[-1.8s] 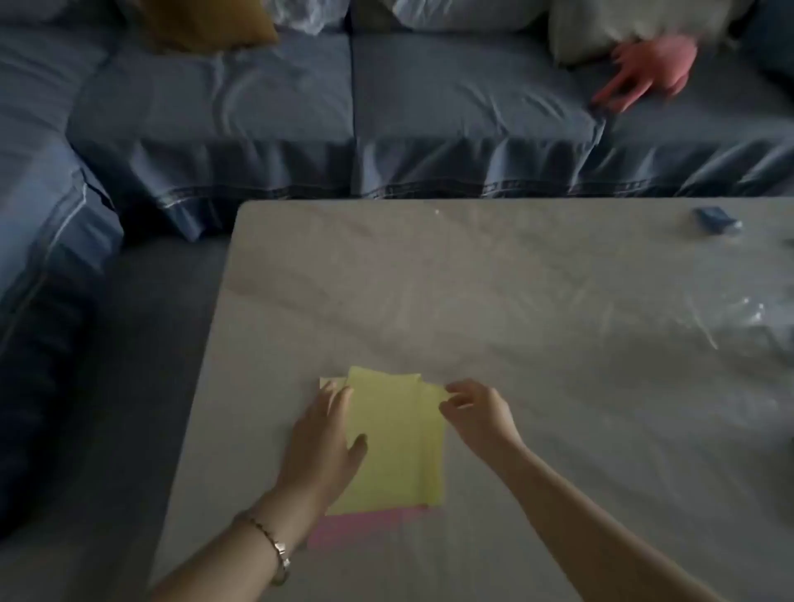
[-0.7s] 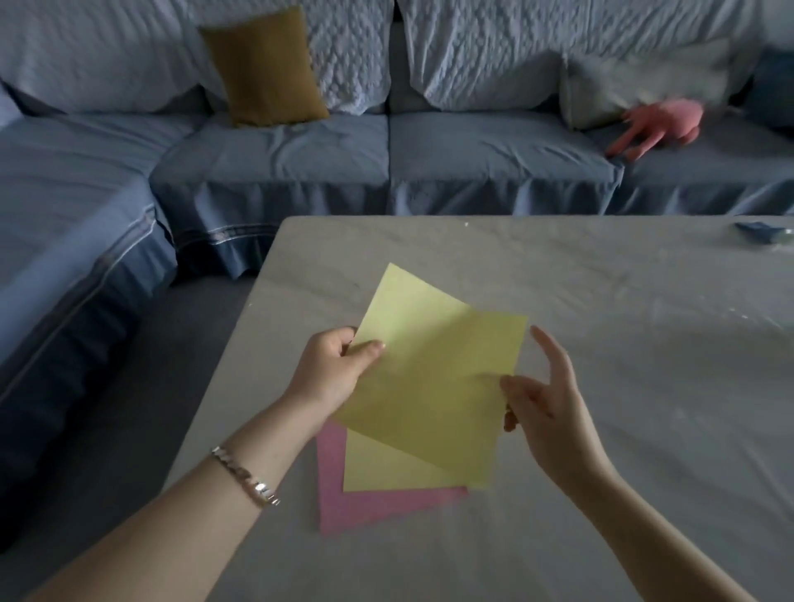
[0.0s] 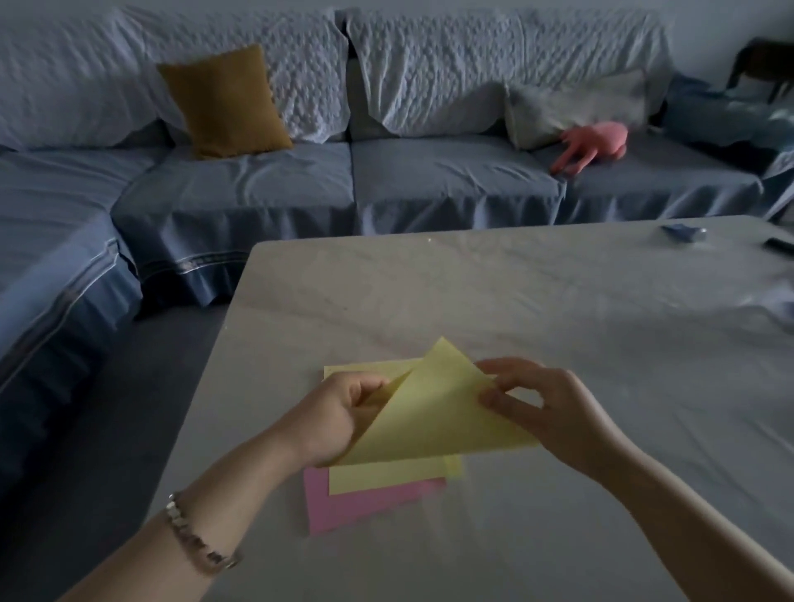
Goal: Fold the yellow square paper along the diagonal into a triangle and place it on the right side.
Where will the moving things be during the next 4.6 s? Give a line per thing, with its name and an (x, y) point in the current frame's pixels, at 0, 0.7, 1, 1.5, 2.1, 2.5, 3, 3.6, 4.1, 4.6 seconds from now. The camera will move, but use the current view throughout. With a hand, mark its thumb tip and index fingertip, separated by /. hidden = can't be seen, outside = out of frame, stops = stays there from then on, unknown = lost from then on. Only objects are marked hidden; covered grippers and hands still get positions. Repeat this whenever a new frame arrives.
yellow square paper: (437, 412) (437, 391) (428, 410) (430, 418) (441, 420) (450, 427) (527, 487) (491, 446) (498, 449) (497, 451)
left hand: (405, 409)/(412, 408) (419, 385)/(404, 377) (410, 392)/(402, 372) (419, 397)/(421, 366) (420, 401)/(430, 373) (429, 406)/(442, 383) (498, 441)/(501, 429) (455, 431)/(457, 427) stops
right hand: (476, 397)/(476, 407) (459, 385)/(463, 381) (445, 404)/(453, 390) (446, 397)/(445, 374) (458, 392)/(455, 373) (462, 395)/(460, 380) (497, 434)/(481, 429) (501, 473)/(495, 477) (505, 417)/(501, 399) (503, 384)/(501, 367)

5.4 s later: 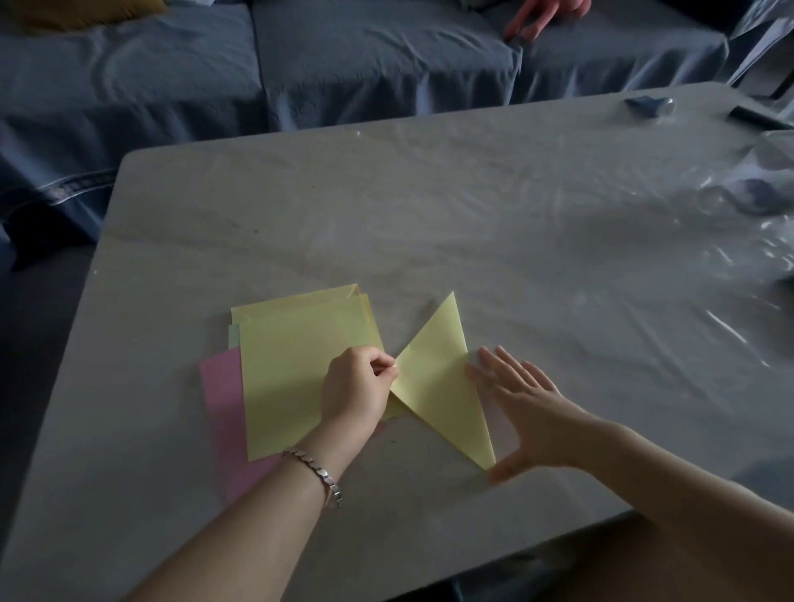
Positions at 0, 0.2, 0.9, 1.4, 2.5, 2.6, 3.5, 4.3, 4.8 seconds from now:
yellow square paper: (443, 379) (444, 382) (410, 326) (497, 314) stops
yellow square paper: (304, 370) (304, 370) (304, 370) (304, 370) (337, 380) (342, 385) (340, 416) (351, 426) (345, 433)
left hand: (393, 364)/(393, 360) (392, 361)/(396, 359) (347, 353)/(328, 303) (333, 452)/(310, 393) (329, 426)/(331, 408) (341, 444)/(314, 380) (322, 381)/(331, 382) (349, 382)/(349, 361) (348, 377)/(352, 360)
right hand: (484, 480)/(471, 354) (470, 464)/(467, 354) (434, 343)/(460, 302) (401, 361)/(400, 339) (393, 440)/(374, 407) (395, 431)/(385, 416) (388, 421)/(390, 426) (382, 385)/(389, 370) (381, 381)/(383, 362)

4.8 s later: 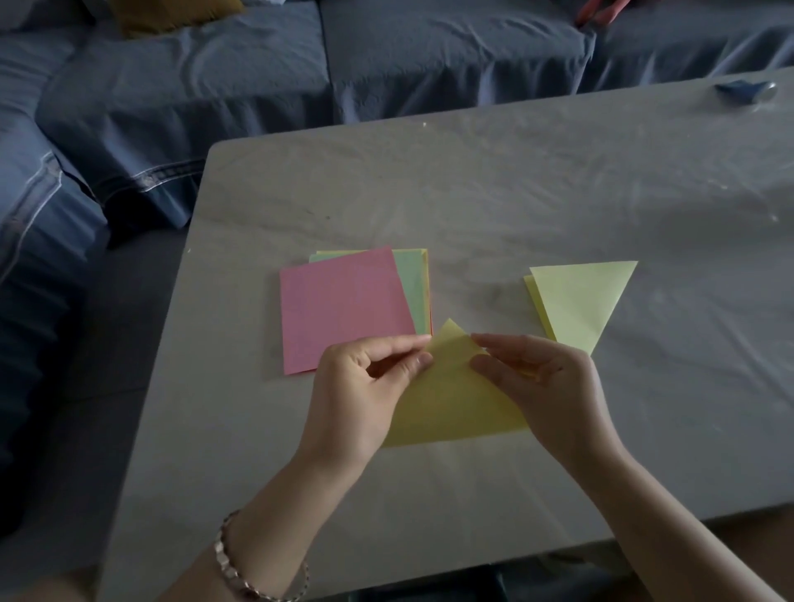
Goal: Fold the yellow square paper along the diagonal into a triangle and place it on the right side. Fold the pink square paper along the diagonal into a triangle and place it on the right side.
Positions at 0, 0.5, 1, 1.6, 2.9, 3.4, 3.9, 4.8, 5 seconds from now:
yellow square paper: (453, 397) (455, 401) (454, 402) (477, 417) (454, 369) (453, 375) (458, 379) (569, 304) (569, 304)
left hand: (434, 353)/(444, 336) (439, 359)/(440, 324) (439, 360)/(441, 331) (447, 355)/(453, 357) (407, 352)/(408, 353) (406, 351)/(406, 352) (405, 347)/(409, 350) (372, 351)/(358, 308) (356, 335)/(351, 325)
right hand: (465, 359)/(472, 340) (467, 358)/(470, 340) (463, 353)/(464, 340) (451, 354)/(443, 349) (474, 326)/(478, 298) (467, 390)/(477, 318) (463, 492)/(451, 374) (482, 379)/(469, 365) (466, 387)/(453, 367)

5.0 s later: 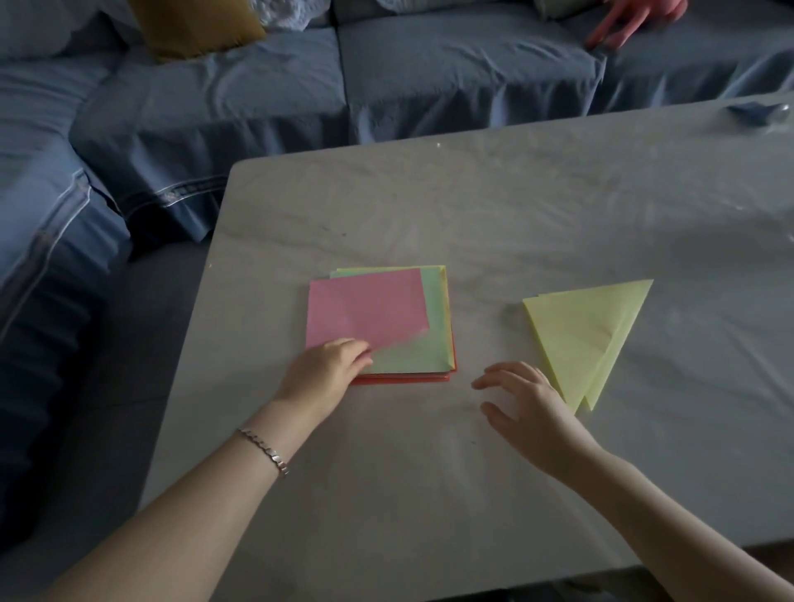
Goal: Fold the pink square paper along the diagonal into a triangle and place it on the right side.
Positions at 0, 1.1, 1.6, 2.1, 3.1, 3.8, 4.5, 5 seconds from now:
pink square paper: (367, 310) (426, 419) (467, 423) (482, 400) (484, 410) (483, 417) (479, 432) (481, 386)
left hand: (372, 351)/(367, 340) (401, 384)/(396, 387) (434, 373)/(445, 387) (451, 373)/(457, 344) (459, 370)/(465, 333) (456, 369)/(472, 345) (466, 373)/(477, 359) (444, 371)/(448, 369)
right hand: (481, 405)/(469, 385) (472, 473)/(465, 463) (481, 386)/(485, 384) (495, 359)/(498, 347) (499, 363)/(497, 348) (496, 369)/(490, 344) (478, 377)/(465, 361) (470, 369)/(454, 361)

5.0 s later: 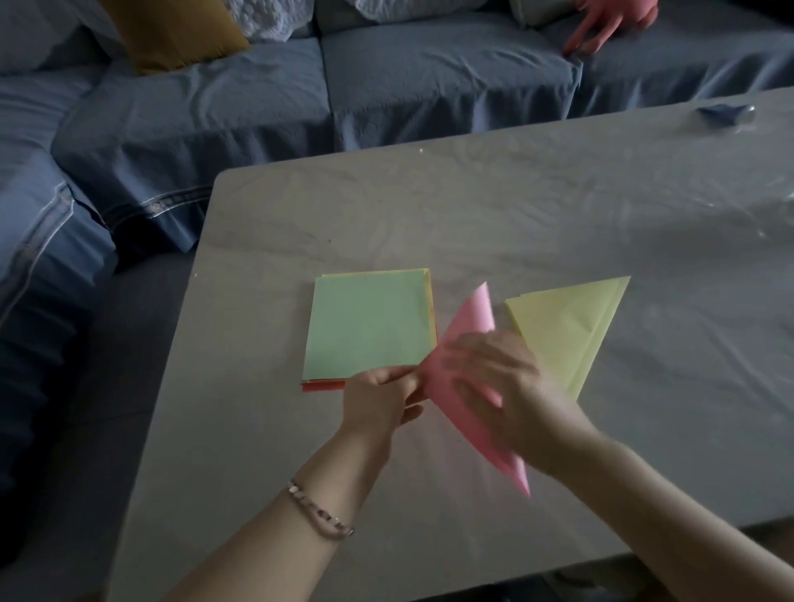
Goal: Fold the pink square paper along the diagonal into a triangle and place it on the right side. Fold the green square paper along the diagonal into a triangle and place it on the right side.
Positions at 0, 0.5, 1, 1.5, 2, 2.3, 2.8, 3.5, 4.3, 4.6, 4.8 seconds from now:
pink square paper: (462, 385) (454, 408) (454, 407) (456, 411) (457, 399) (498, 338) (547, 328) stops
green square paper: (370, 324) (370, 324) (370, 324) (370, 324) (370, 324) (370, 324) (370, 324) (364, 311) (356, 340) (356, 339) (358, 329)
creased yellow square paper: hidden hidden hidden hidden hidden hidden (431, 319) (423, 305) (413, 320) (408, 314) (363, 334)
left hand: (427, 372)/(431, 369) (408, 392)/(412, 396) (414, 387)/(411, 388) (408, 393)/(411, 395) (398, 375)/(401, 380) (398, 341)/(392, 337) (381, 363)/(378, 327) (359, 351)/(353, 367) (349, 389)/(348, 396) (348, 392)/(351, 395) (346, 360)/(327, 351)
right hand: (449, 368)/(435, 361) (472, 403)/(477, 423) (472, 337)/(469, 322) (474, 460)/(478, 358) (465, 497)/(461, 381) (522, 364)/(516, 340) (497, 408)/(484, 391) (465, 412)/(452, 399) (411, 374)/(407, 361) (412, 368)/(404, 359) (415, 364)/(416, 364)

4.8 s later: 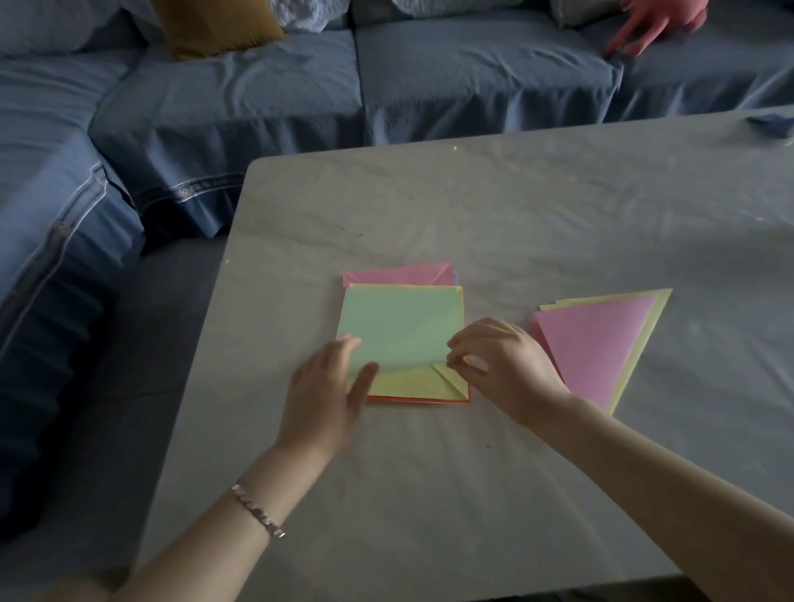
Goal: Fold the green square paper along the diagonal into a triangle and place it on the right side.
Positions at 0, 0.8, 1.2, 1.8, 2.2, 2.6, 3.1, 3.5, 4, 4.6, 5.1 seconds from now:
green square paper: (401, 326) (468, 414) (496, 421) (499, 416) (506, 418) (510, 417) (503, 452) (484, 414) (480, 412) (482, 414) (486, 418)
left hand: (381, 357)/(359, 346) (439, 385)/(450, 377) (476, 384)/(480, 362) (468, 366)/(474, 345) (468, 368)/(481, 328) (474, 367)/(484, 335) (477, 384)/(480, 344) (446, 373)/(447, 372) (435, 381)/(437, 381) stops
right hand: (450, 366)/(450, 366) (489, 391)/(497, 382) (482, 376)/(501, 371) (504, 369)/(508, 356) (508, 373)/(518, 357) (511, 369)/(519, 349) (495, 394)/(489, 383) (477, 422)/(466, 413) (504, 416)/(506, 406) (504, 360)/(509, 327) (497, 510)/(502, 384)

